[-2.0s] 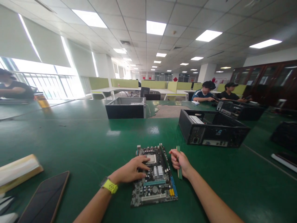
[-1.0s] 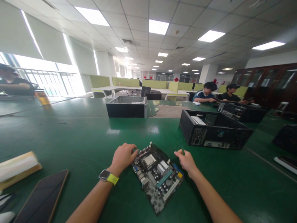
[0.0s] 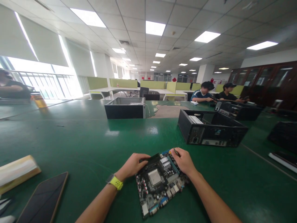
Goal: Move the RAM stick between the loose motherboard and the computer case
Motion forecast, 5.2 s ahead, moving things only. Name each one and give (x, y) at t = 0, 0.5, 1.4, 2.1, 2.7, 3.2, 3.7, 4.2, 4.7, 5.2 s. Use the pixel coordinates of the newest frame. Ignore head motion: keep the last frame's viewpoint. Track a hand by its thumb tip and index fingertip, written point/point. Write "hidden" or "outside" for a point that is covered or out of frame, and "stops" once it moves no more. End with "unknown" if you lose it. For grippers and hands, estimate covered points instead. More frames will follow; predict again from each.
loose black motherboard: (160, 181) (164, 190) stops
green RAM stick: (177, 154) (171, 160) stops
left hand: (148, 162)/(153, 160) (148, 165)/(150, 166) (149, 164)/(150, 165) (148, 164)/(149, 165) stops
right hand: (172, 151)/(170, 154) (167, 159)/(166, 162) (168, 161)/(164, 160) (168, 160)/(164, 157) (168, 161)/(164, 160) stops

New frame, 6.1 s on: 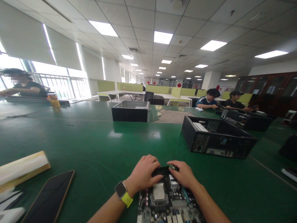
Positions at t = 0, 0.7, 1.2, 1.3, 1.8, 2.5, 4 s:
loose black motherboard: (166, 197) (166, 194) (148, 163) (139, 157) (110, 150) stops
green RAM stick: (174, 167) (174, 167) (182, 160) (181, 160) (179, 160) (193, 131) hidden
open black computer case with teal fan: (217, 137) (217, 137) (217, 137) (217, 137) (217, 137) (216, 136) (173, 176)
left hand: (163, 179)/(160, 171) outside/(187, 210) (156, 177)/(162, 168) (146, 168)/(151, 159) (118, 155)/(120, 147) (117, 155)/(119, 147) (166, 149)/(166, 147)
right hand: (171, 169)/(167, 165) (170, 168)/(167, 165) (180, 157)/(179, 161) (178, 158)/(178, 163) (176, 158)/(177, 165) (198, 123)/(199, 127) (162, 141)/(169, 151)

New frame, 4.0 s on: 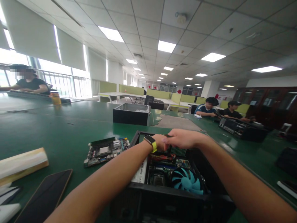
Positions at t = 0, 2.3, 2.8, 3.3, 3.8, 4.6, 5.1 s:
left hand: (165, 153)/(165, 151) (158, 167)/(157, 165) (157, 166)/(158, 166) (159, 168)/(160, 166) (163, 163)/(165, 161) (167, 162)/(167, 160) (167, 163)/(166, 160)
right hand: (163, 144)/(169, 155) (174, 168)/(171, 159) (175, 169)/(173, 160) (175, 169)/(173, 159) (172, 164)/(172, 154) (169, 161)/(171, 153) (169, 160)/(171, 153)

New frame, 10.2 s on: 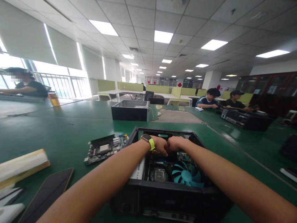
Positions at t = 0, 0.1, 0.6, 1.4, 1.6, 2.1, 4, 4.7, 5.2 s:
green RAM stick: hidden hidden hidden hidden hidden hidden (130, 192) (97, 179) (106, 175)
open black computer case with teal fan: (171, 176) (171, 176) (171, 176) (171, 176) (171, 176) (171, 176) (168, 163) (169, 169) (174, 168)
right hand: (168, 155)/(170, 149) (168, 155)/(170, 149) (167, 155)/(170, 150) (167, 155)/(170, 150) (168, 155)/(170, 150) (167, 153)/(170, 149) (106, 197)/(101, 177) (91, 212)/(97, 195) (106, 202)/(110, 194)

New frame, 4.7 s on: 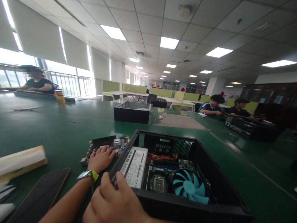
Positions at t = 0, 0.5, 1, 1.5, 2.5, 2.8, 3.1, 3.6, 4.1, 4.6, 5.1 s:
loose black motherboard: (106, 151) (108, 151) (109, 151) (109, 150) (109, 151) (109, 151) (109, 151) (131, 159) (161, 197) stops
green RAM stick: (93, 184) (102, 181) (148, 156) (171, 143) (200, 143) (200, 143) (199, 146) (179, 154) (179, 169) (179, 170) (178, 172)
open black computer case with teal fan: (172, 179) (177, 179) (194, 159) (208, 149) (214, 142) stops
right hand: (82, 222)/(91, 203) (100, 213)/(105, 202) (147, 165)/(148, 163) (174, 152)/(174, 151) (203, 150)/(200, 150) (203, 151)/(199, 150) (200, 151)/(196, 149) (178, 161)/(172, 155) (173, 178)/(171, 171) stops

